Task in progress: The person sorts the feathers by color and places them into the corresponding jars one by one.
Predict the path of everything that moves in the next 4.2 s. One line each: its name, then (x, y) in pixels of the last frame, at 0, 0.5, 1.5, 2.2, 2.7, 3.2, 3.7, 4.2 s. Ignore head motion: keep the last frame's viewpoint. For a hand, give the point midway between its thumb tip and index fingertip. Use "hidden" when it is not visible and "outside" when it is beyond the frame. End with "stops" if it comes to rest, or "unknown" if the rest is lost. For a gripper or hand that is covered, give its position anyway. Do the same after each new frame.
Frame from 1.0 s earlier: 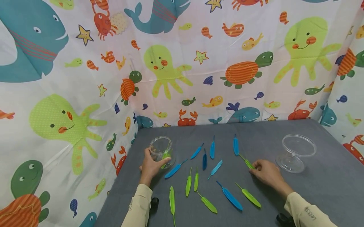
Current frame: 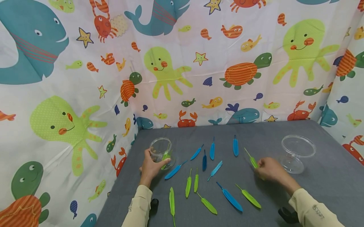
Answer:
green feather: (254, 163) (238, 149) (196, 136) (174, 138) (168, 136) (164, 137) (166, 156) (166, 156)
right hand: (257, 169) (237, 153) (196, 139) (176, 140) (169, 139) (166, 139) (166, 137) (175, 136)

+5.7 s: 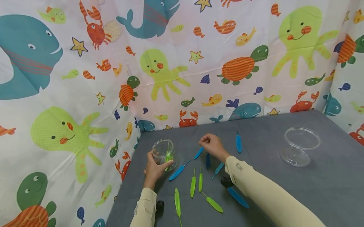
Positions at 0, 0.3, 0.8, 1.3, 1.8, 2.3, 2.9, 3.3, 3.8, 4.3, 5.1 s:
green feather: (200, 182) (200, 182) (200, 182) (200, 182) (200, 181) (201, 180) (200, 180) (200, 178) (200, 170) (202, 164) (198, 148)
right hand: (202, 142) (203, 148) (204, 160) (203, 169) (201, 176) (201, 180) (201, 180) (202, 178) (202, 171) (203, 164) (199, 150)

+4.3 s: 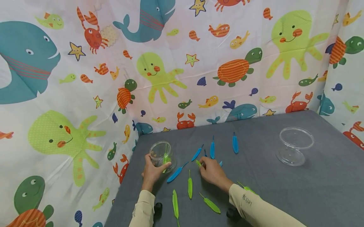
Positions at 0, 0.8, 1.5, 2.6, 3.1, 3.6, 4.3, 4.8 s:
green feather: (199, 165) (195, 149) (185, 146) (169, 140) (165, 139) (166, 157) stops
right hand: (200, 165) (196, 151) (185, 145) (169, 139) (165, 140) (165, 140) (180, 139) (188, 142)

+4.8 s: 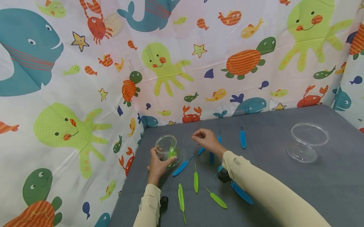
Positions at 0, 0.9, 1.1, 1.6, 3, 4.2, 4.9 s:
green feather: (196, 182) (196, 182) (196, 182) (196, 182) (198, 177) (196, 180) (194, 170)
right hand: (194, 137) (205, 145) (205, 148) (200, 160) (196, 177) (198, 178) (196, 171)

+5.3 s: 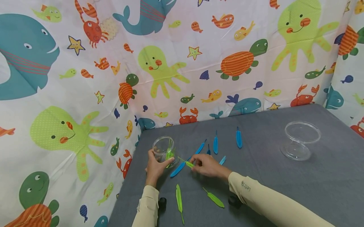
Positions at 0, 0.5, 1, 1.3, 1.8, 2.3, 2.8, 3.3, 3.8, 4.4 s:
green feather: (190, 165) (190, 161) (183, 151) (178, 144) (174, 137) (170, 138) (165, 137) (168, 153) stops
right hand: (192, 166) (190, 162) (184, 152) (179, 145) (175, 139) (170, 138) (166, 137) (165, 138) (169, 137) (176, 138)

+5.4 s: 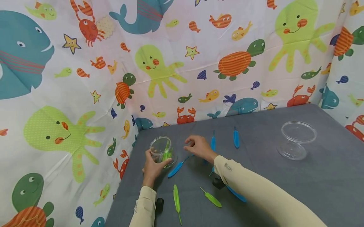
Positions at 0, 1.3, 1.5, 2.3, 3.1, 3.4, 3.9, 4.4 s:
green feather: (213, 199) (213, 199) (213, 199) (213, 199) (211, 198) (208, 198) (205, 191) (198, 177)
right hand: (186, 146) (202, 171) (204, 175) (208, 189) (210, 198) (210, 199) (206, 192) (199, 177)

